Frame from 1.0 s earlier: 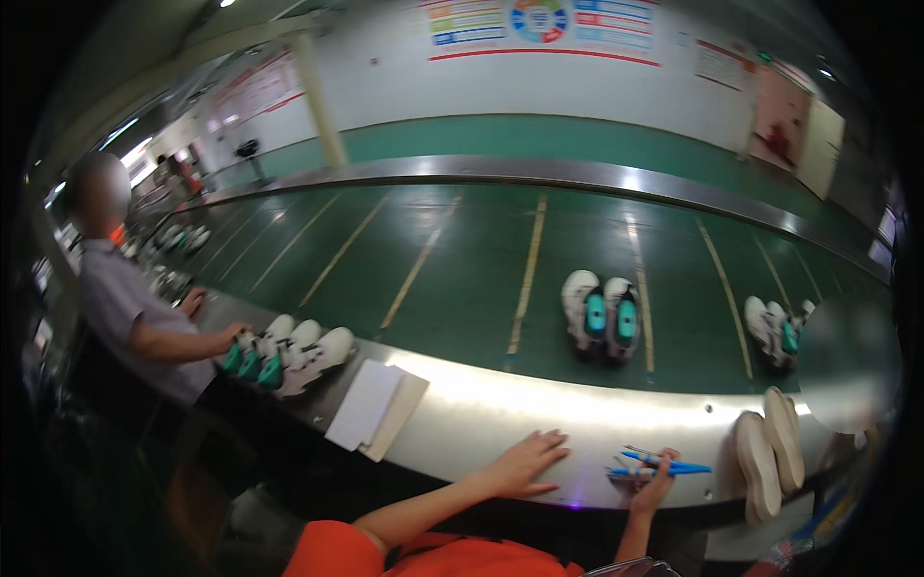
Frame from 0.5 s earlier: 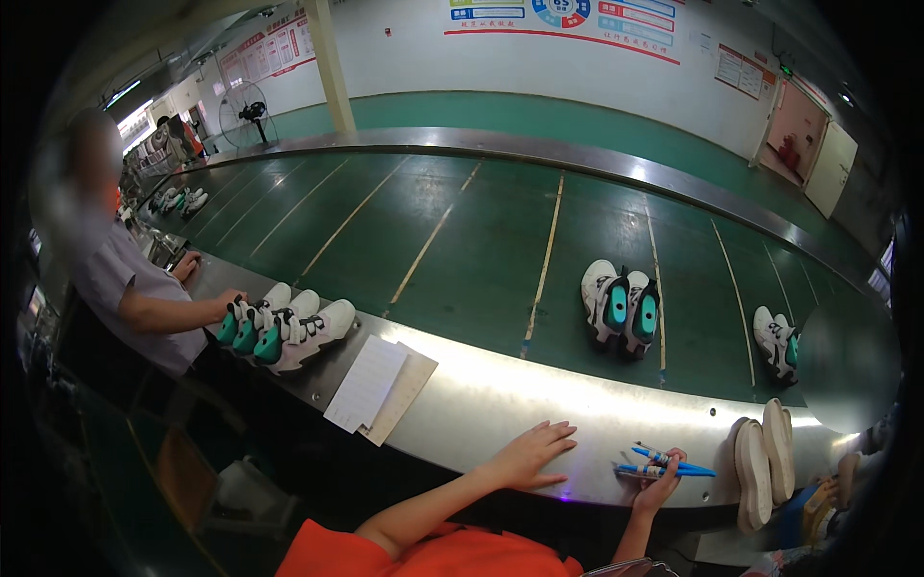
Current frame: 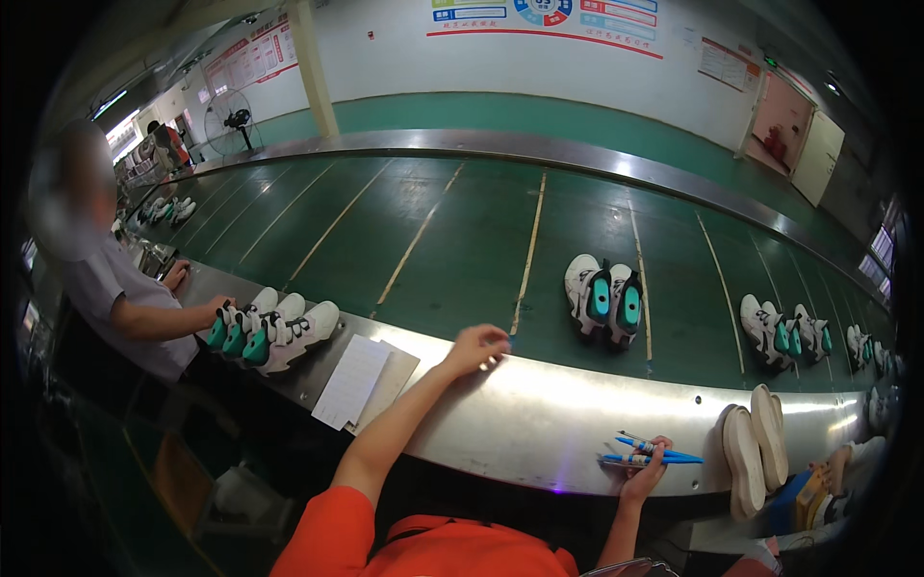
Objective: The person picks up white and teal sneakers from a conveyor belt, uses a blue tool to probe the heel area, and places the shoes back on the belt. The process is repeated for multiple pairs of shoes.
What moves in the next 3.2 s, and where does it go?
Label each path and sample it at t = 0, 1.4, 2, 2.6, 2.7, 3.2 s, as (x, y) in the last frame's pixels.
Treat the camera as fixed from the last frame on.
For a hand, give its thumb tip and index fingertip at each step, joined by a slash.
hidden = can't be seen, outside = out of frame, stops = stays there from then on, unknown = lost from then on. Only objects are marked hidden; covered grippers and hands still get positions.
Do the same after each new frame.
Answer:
left hand: (506, 350)/(504, 341) (566, 551)/(571, 576) (526, 384)/(521, 356) unknown

